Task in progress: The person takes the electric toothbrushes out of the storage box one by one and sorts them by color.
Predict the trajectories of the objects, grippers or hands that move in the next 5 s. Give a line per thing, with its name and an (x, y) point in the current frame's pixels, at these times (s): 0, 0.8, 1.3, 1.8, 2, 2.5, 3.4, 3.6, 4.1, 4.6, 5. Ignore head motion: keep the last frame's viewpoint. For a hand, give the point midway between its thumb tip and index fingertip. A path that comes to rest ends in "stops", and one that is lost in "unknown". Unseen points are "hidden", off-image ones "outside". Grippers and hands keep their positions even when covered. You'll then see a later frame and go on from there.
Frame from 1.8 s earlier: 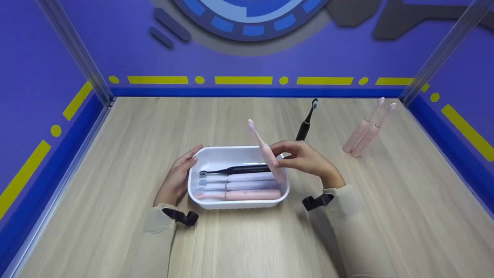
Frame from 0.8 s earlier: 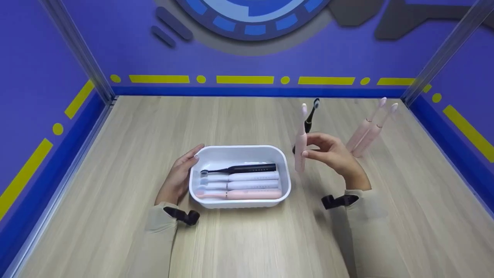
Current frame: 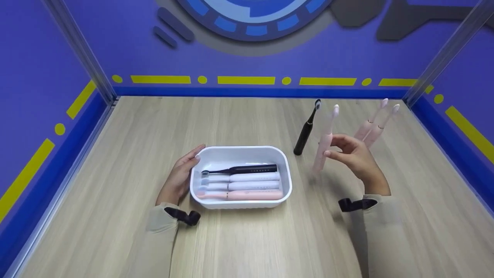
pink electric toothbrush: (326, 141) (354, 140) (361, 142) (368, 144) (371, 144) (381, 143) (385, 141) stops
right hand: (328, 151) (353, 149) (361, 151) (368, 153) (371, 152) (379, 151) (382, 150) stops

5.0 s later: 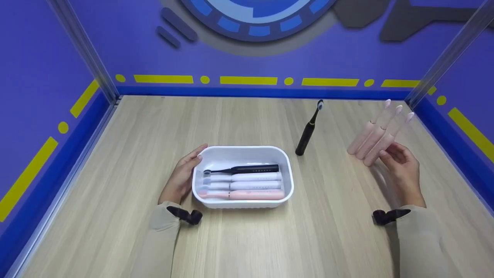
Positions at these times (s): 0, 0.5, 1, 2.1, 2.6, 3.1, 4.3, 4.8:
right hand: (386, 151) (393, 151) (397, 151) (364, 154) (342, 157) (321, 160) (275, 175) (263, 183)

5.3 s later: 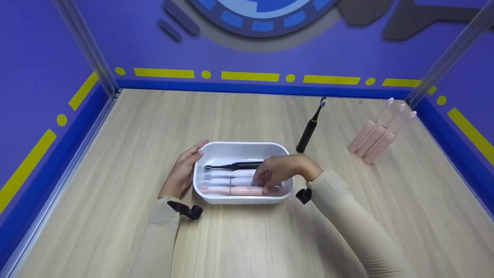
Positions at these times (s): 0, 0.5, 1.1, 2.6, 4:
pink electric toothbrush: (242, 191) (243, 191) (243, 191) (243, 187) (252, 164)
right hand: (262, 191) (264, 194) (269, 192) (265, 189) (266, 174)

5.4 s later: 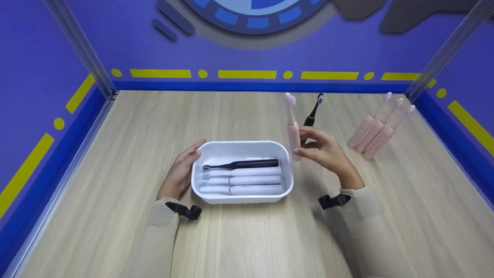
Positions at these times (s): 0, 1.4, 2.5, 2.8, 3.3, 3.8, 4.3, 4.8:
pink electric toothbrush: (293, 130) (343, 119) (356, 121) (356, 122) stops
right hand: (298, 144) (338, 132) (352, 135) (353, 135) (354, 137) stops

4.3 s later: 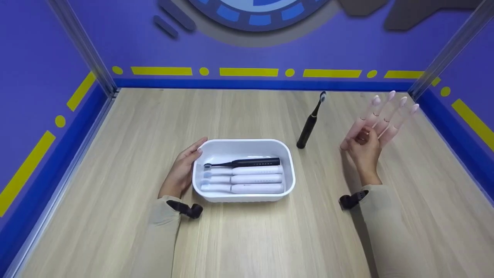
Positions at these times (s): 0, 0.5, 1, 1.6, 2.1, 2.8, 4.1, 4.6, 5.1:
right hand: (357, 137) (358, 137) (358, 138) (358, 138) (361, 136) (362, 136) (322, 141) (301, 145) (285, 151)

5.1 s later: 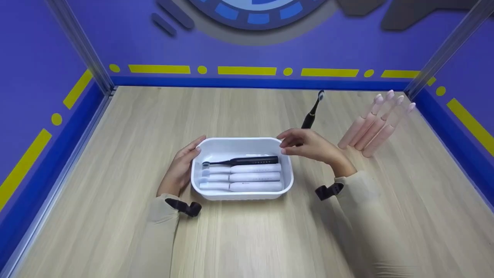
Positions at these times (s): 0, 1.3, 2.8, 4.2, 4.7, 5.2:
right hand: (283, 149) (255, 160) (247, 170) (246, 175) stops

